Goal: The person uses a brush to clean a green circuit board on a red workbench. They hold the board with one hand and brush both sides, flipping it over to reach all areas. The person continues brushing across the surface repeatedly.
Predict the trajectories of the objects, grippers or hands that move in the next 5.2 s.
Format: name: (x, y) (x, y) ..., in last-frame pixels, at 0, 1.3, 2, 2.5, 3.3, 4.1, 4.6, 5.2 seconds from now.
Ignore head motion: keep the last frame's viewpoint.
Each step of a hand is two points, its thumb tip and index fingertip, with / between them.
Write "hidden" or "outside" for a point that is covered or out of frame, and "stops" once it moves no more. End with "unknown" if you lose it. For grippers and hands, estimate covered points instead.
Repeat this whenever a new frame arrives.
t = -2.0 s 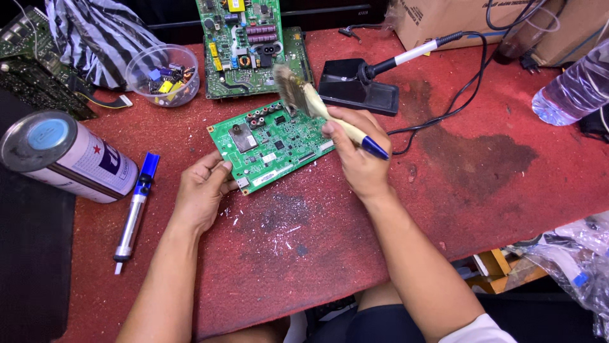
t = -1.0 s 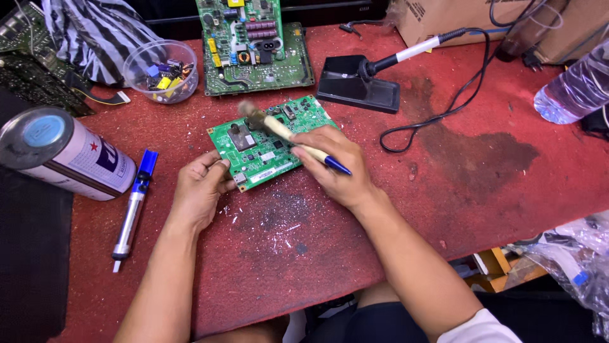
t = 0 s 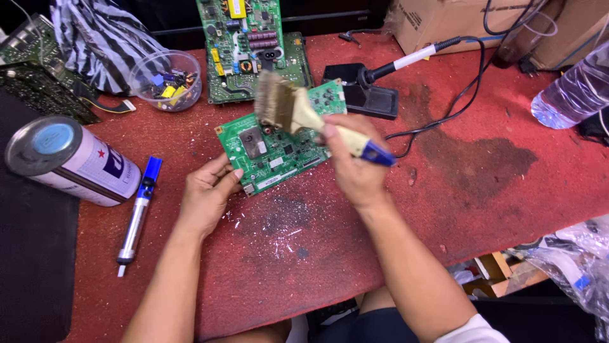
paintbrush with cream and blue handle: (316, 120) (401, 86) (451, 76) (367, 144) (364, 104) (363, 111) (362, 105) (378, 106)
left hand: (241, 173)/(236, 148) (233, 165)/(228, 142) stops
right hand: (322, 130)/(322, 123) (411, 75)/(408, 76) (475, 54)/(471, 61) (372, 148)/(372, 142) (372, 103)/(369, 99) (375, 96)/(370, 101) (370, 92)/(366, 96) (389, 88)/(381, 97)

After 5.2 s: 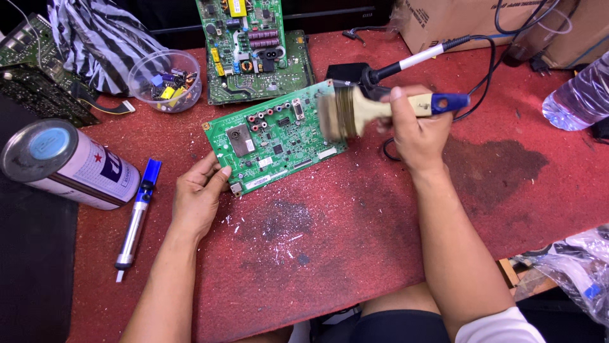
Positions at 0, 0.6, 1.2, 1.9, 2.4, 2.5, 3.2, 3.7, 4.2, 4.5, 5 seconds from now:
paintbrush with cream and blue handle: (383, 110) (390, 109) (387, 122) (392, 121) (391, 126) (387, 112) (357, 131) (362, 120) (351, 129) stops
right hand: (394, 90)/(386, 100) (402, 88)/(392, 100) (399, 99)/(390, 110) (407, 101)/(395, 112) (406, 101)/(393, 115) (395, 99)/(383, 108) (366, 112)/(361, 121) (374, 105)/(364, 112) (364, 114)/(353, 121) (362, 115)/(351, 122) (356, 119)/(351, 125)

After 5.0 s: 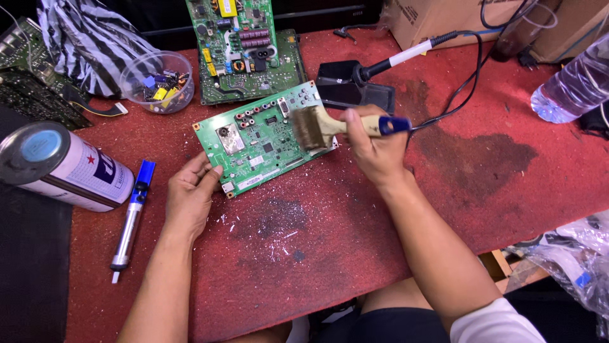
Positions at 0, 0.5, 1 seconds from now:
paintbrush with cream and blue handle: (341, 127) (380, 88) (375, 95)
right hand: (347, 115)/(342, 121) (396, 87)/(391, 82) (382, 90)/(379, 92)

